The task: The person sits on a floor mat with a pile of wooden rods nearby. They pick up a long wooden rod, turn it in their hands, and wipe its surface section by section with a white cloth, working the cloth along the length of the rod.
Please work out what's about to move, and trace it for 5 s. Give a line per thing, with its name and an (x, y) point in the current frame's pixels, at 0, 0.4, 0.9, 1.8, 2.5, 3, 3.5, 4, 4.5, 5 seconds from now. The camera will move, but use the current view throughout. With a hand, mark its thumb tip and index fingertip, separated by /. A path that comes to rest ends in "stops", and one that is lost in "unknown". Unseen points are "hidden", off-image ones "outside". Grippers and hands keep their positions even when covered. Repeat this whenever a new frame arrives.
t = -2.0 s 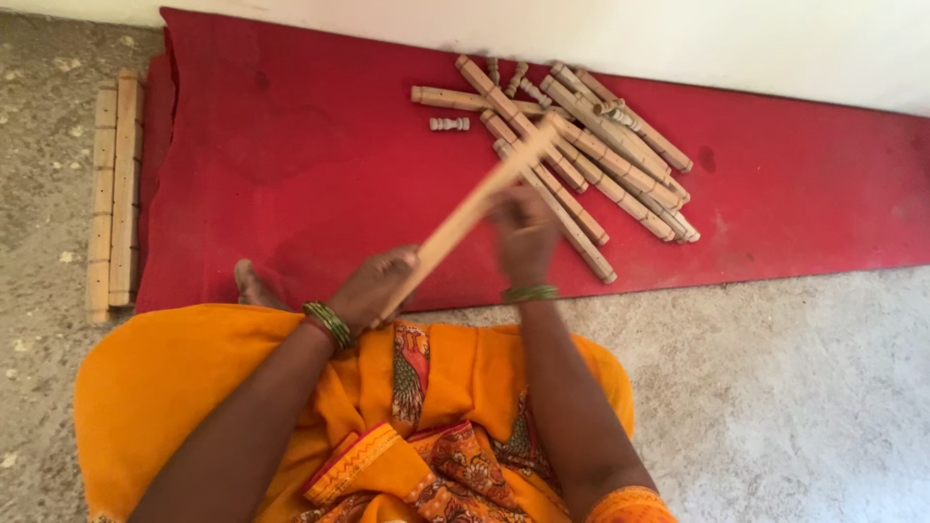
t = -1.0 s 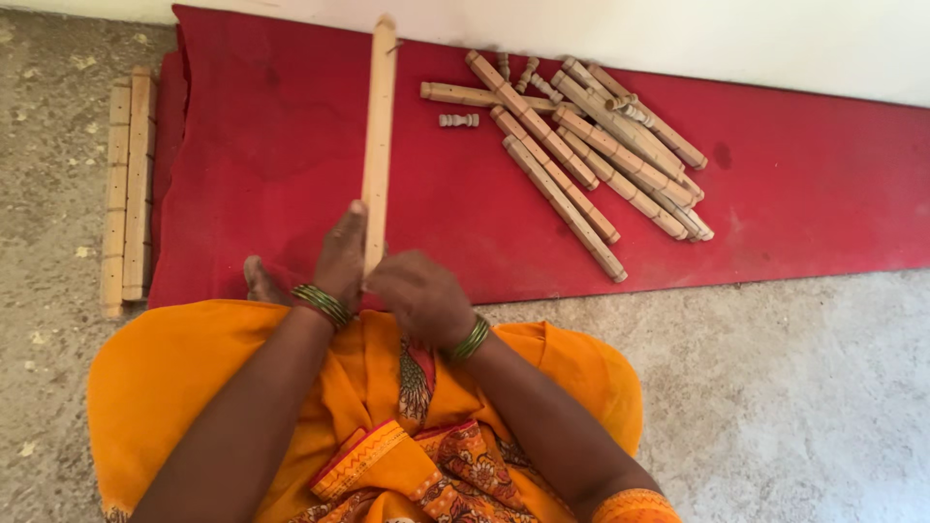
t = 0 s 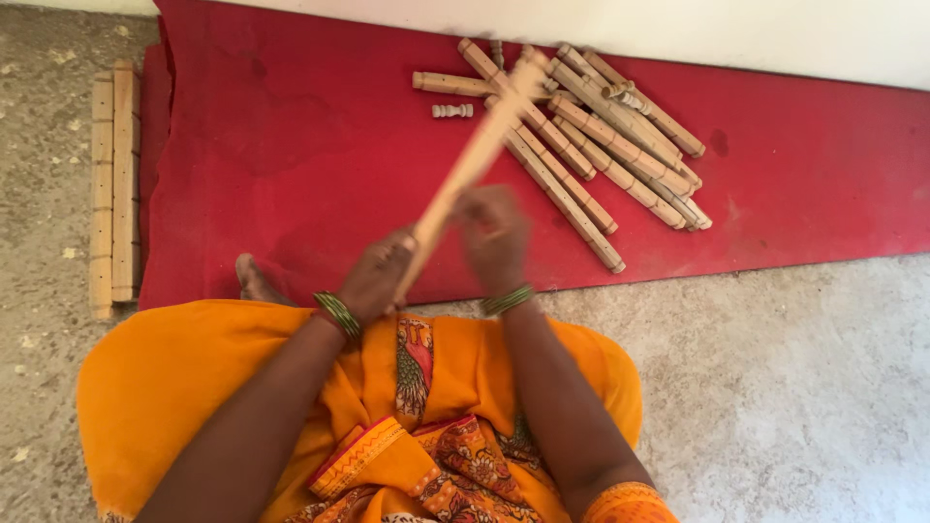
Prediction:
pale wooden rod with holes and a nail: (465, 179) (465, 186) (474, 196) (486, 205) (444, 172) (437, 171) (479, 201) (395, 144) (501, 220) (394, 140)
left hand: (407, 239)/(426, 229) (406, 237)/(426, 235) (416, 245)/(434, 245) (436, 264)/(448, 257) (398, 231)/(409, 254) (397, 222)/(412, 224) (422, 251)/(437, 267) (361, 199)/(385, 231) (436, 263)/(456, 260) (382, 212)/(400, 207)
right hand: (464, 205)/(463, 204) (472, 203)/(473, 194) (494, 189)/(495, 183) (525, 178)/(525, 169) (428, 227)/(424, 228) (425, 229)/(421, 232) (509, 185)/(507, 176) (384, 267)/(376, 271) (551, 175)/(560, 160) (395, 254)/(393, 246)

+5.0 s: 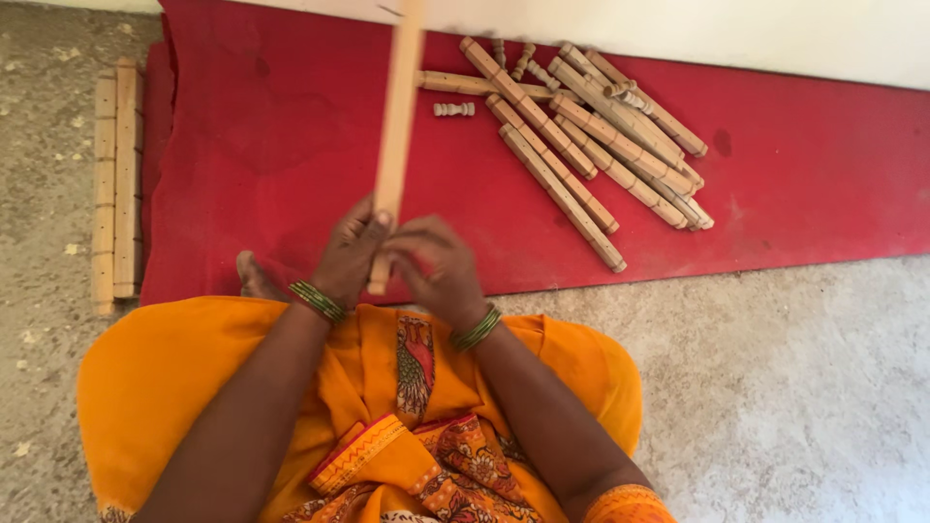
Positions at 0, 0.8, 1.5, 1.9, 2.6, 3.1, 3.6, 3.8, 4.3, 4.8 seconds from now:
pale wooden rod with holes and a nail: (395, 138) (414, 140) (504, 210) (389, 136) (428, 150) (475, 205) (327, 134) (397, 146) (472, 203) (406, 149)
left hand: (384, 210)/(402, 206) (368, 202)/(394, 196) (432, 261)/(443, 248) (354, 197)/(384, 189) (397, 218)/(414, 207) (429, 252)/(445, 230) (345, 188)/(354, 183) (392, 220)/(394, 200) (425, 253)/(439, 229) (384, 214)/(404, 217)
right hand: (396, 252)/(394, 244) (403, 253)/(396, 249) (572, 170)/(601, 138) (390, 272)/(376, 266) (417, 238)/(406, 216) (501, 189)/(508, 167) (394, 274)/(367, 261) (423, 236)/(405, 222) (518, 184)/(526, 156) (426, 240)/(405, 222)

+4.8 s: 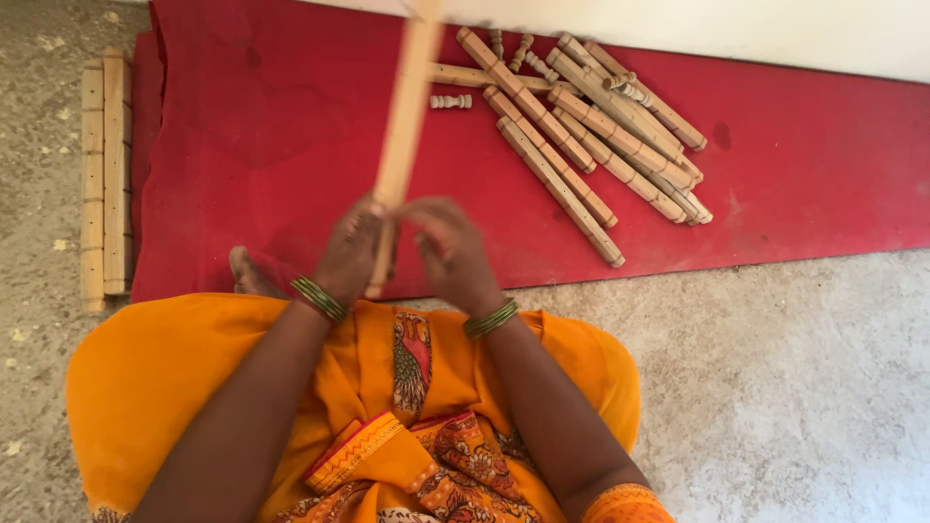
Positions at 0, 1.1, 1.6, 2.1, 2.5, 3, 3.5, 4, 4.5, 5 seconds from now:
pale wooden rod with holes and a nail: (401, 142) (399, 138) (402, 132) (80, 107) (86, 150) (89, 159) stops
grooved wooden rod with holes: (561, 192) (561, 192) (560, 189) (549, 197) (497, 164) (419, 145) (309, 133) (331, 156) (344, 198) (326, 163)
left hand: (380, 208)/(400, 211) (372, 204)/(392, 198) (389, 215)/(374, 171) (129, 181)/(58, 114) (143, 228)/(89, 179) (398, 222)/(393, 185) (352, 194)/(346, 169) (369, 195)/(357, 181) (293, 159)/(293, 162) (407, 228)/(404, 216)
right hand: (422, 235)/(401, 216) (418, 242)/(397, 228) (584, 197)/(617, 187) (565, 245)/(580, 225) (517, 233)/(517, 212) (408, 251)/(408, 209) (383, 271)/(390, 216) (404, 261)/(402, 244) (430, 260)/(433, 243) (413, 258)/(419, 232)

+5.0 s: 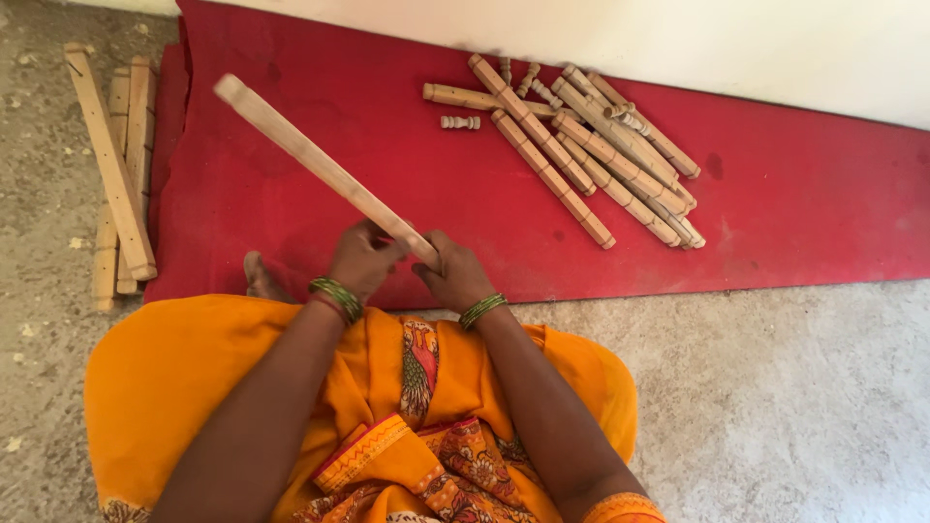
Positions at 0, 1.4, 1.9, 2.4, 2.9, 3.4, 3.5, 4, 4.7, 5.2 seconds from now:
grooved wooden rod with holes: (336, 176) (341, 202) (305, 155) (322, 160) (352, 174) (377, 145) (353, 173) (383, 168) (449, 172) (479, 224)
left hand: (411, 241)/(408, 230) (233, 146)/(231, 150) (380, 201)/(367, 185) (375, 198)/(363, 188) (383, 206)/(374, 198) (410, 239)/(398, 225) (395, 220)/(385, 207) (406, 228)/(399, 214) (411, 231)/(411, 220) (419, 251)/(430, 243)
right hand: (415, 271)/(422, 246) (446, 253)/(448, 236) (419, 264)/(426, 231) (430, 258)/(428, 248) (423, 279)/(425, 260) (415, 286)/(419, 261) (425, 286)/(432, 267) (421, 286)/(418, 261) (421, 248)/(423, 242) (546, 191)/(549, 189)

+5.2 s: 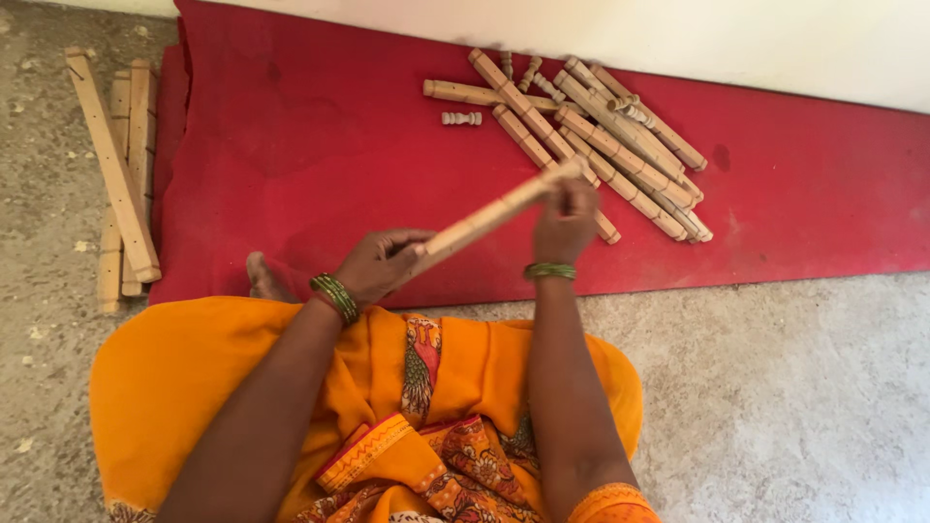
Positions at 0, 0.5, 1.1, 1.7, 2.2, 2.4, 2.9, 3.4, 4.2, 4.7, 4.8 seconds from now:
grooved wooden rod with holes: (482, 221) (442, 176) (470, 206) (476, 207) (454, 191) (462, 193) (479, 208) (460, 193) (467, 193) (485, 219) (477, 213)
left hand: (422, 248)/(433, 241) (397, 216)/(411, 205) (418, 235)/(432, 228) (417, 233)/(435, 230) (403, 224)/(420, 218) (408, 226)/(428, 221) (420, 235)/(437, 231) (406, 225)/(424, 220) (408, 225)/(425, 222) (422, 240)/(437, 239) (419, 237)/(434, 236)
right hand: (550, 186)/(553, 184) (416, 255)/(412, 255) (474, 214)/(478, 211) (510, 190)/(515, 185) (433, 248)/(433, 246) (412, 269)/(411, 269) (533, 186)/(549, 156) (413, 267)/(408, 267) (418, 255)/(420, 250) (530, 183)/(534, 185) (506, 191)/(511, 192)

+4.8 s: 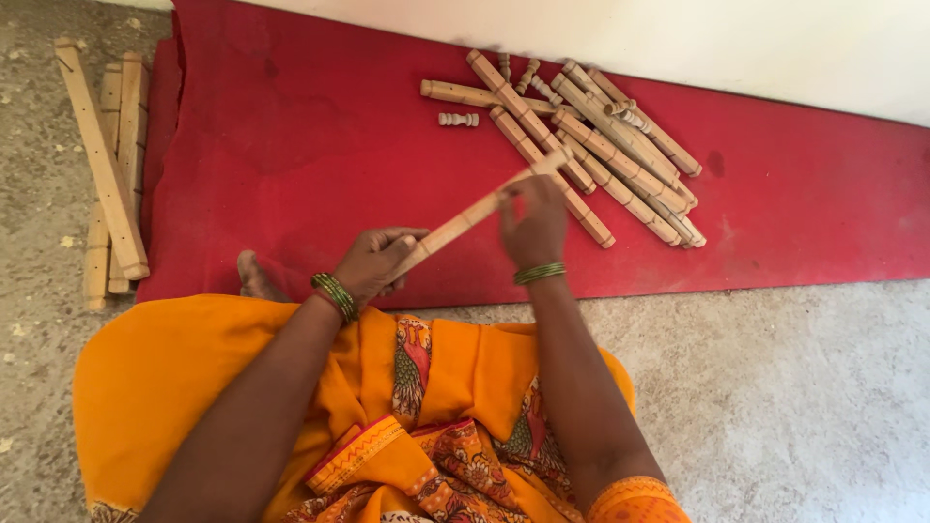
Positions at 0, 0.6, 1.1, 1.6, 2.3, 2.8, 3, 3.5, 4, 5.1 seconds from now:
grooved wooden rod with holes: (472, 215) (472, 206) (458, 195) (480, 210) (474, 209) (429, 161) (448, 176) (453, 189) (479, 218) (446, 181)
left hand: (414, 238)/(429, 237) (407, 232)/(427, 230) (394, 224)/(416, 223) (411, 234)/(432, 232) (403, 226)/(426, 232) (386, 215)/(400, 209) (394, 223)/(416, 221) (397, 229)/(418, 227) (416, 245)/(435, 247) (394, 225)/(415, 221)
right hand: (502, 193)/(507, 194) (491, 196)/(490, 195) (401, 263)/(397, 264) (517, 184)/(513, 186) (514, 185)/(509, 183) (391, 269)/(387, 269) (419, 237)/(416, 239) (447, 218)/(443, 222) (528, 180)/(527, 180) (418, 233)/(418, 241)

